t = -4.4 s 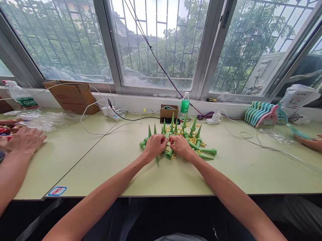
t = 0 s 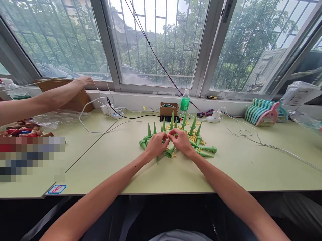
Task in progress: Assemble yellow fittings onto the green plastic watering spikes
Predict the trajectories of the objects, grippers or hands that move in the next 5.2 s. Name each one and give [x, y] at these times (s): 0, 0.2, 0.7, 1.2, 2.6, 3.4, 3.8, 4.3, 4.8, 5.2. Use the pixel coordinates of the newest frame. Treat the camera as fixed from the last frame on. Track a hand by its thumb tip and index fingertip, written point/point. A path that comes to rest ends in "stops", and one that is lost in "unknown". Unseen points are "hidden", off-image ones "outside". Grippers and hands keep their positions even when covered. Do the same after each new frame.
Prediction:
left hand: [169, 139]/[168, 141] [169, 139]/[168, 140] [168, 140]/[168, 140] [166, 138]/[169, 138] [167, 145]/[167, 142] [164, 131]/[163, 130] [164, 130]/[163, 130] [165, 130]/[164, 130] stops

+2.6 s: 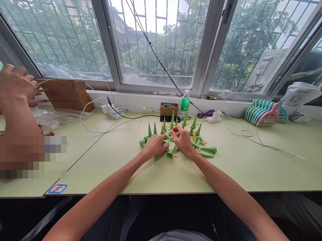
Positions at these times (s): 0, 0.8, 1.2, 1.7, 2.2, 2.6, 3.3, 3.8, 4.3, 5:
left hand: [167, 145]/[167, 142] [164, 131]/[163, 130] [164, 130]/[163, 130] [166, 130]/[164, 130] [168, 130]/[164, 131] stops
right hand: [173, 131]/[172, 132] [172, 130]/[172, 134] [172, 130]/[171, 134] [169, 132]/[168, 136] [170, 132]/[168, 134] [169, 132]/[168, 133] [169, 131]/[172, 139] [168, 132]/[168, 135] [169, 131]/[172, 140] [168, 132]/[171, 138]

